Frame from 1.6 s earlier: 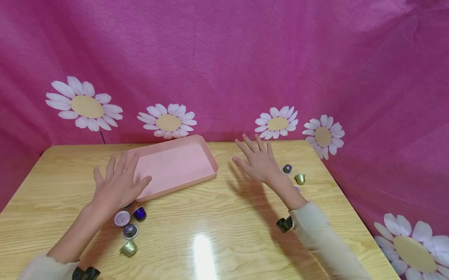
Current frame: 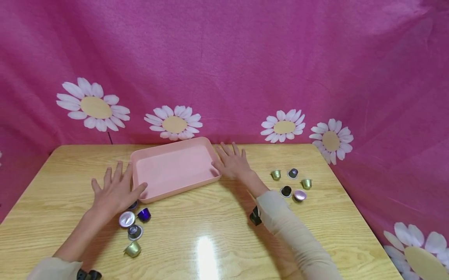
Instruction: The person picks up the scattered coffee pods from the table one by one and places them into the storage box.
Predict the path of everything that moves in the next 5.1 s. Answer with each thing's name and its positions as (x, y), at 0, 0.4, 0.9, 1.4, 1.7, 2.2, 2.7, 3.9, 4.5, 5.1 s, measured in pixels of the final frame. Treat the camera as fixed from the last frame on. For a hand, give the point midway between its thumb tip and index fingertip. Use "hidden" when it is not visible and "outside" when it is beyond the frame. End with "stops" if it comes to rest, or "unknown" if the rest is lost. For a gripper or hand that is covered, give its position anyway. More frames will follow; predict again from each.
pink plastic tray: (176, 170) (178, 169) (179, 170) (179, 170) (180, 170) (184, 168) (190, 167) (206, 174) (212, 181) (216, 189)
right hand: (217, 153) (221, 155) (222, 156) (222, 156) (222, 156) (226, 156) (233, 157) (250, 167) (257, 175) unknown

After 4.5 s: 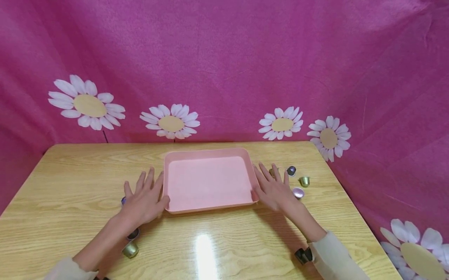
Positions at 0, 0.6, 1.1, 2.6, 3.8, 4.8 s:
pink plastic tray: (210, 180) (214, 188) (217, 191) (217, 196) stops
left hand: (172, 181) (175, 187) (178, 191) (178, 196) (177, 192) (137, 193)

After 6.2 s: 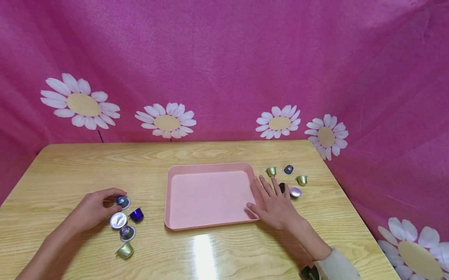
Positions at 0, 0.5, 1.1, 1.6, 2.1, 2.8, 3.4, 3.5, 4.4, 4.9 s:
steel-blue coffee pod: (123, 201) (127, 194) (152, 179) (168, 182) (179, 179) (183, 179) stops
left hand: (131, 200) (136, 192) (159, 179) (175, 180) (185, 179) (189, 177) stops

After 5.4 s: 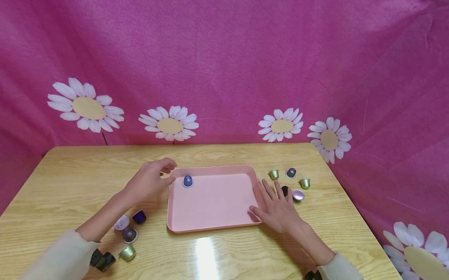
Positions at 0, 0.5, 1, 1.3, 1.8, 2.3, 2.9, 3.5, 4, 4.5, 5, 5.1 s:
red coffee pod with silver lid: (122, 222) (122, 222) (122, 222) (122, 222) (122, 222) (120, 222) (121, 222) (119, 215) (128, 197) (145, 182) (163, 177) (167, 177)
left hand: (180, 171) (155, 184) (133, 203) (132, 212) (131, 216) (132, 219) (132, 219) (130, 212) (138, 194) (153, 181) (170, 176) (175, 176)

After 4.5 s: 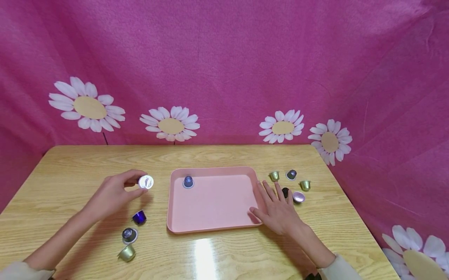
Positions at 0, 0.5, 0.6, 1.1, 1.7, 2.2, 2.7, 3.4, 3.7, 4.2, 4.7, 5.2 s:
red coffee pod with silver lid: (146, 183) (164, 177) (168, 177) (185, 177) (198, 175) (203, 176) (203, 179) stops
left hand: (154, 181) (171, 177) (175, 177) (191, 177) (203, 174) (209, 176) (209, 180) stops

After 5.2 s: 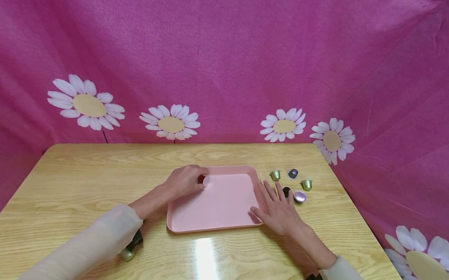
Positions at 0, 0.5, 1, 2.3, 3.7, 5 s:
left hand: (209, 180) (207, 169) (182, 160) (149, 199) (151, 207) (153, 208)

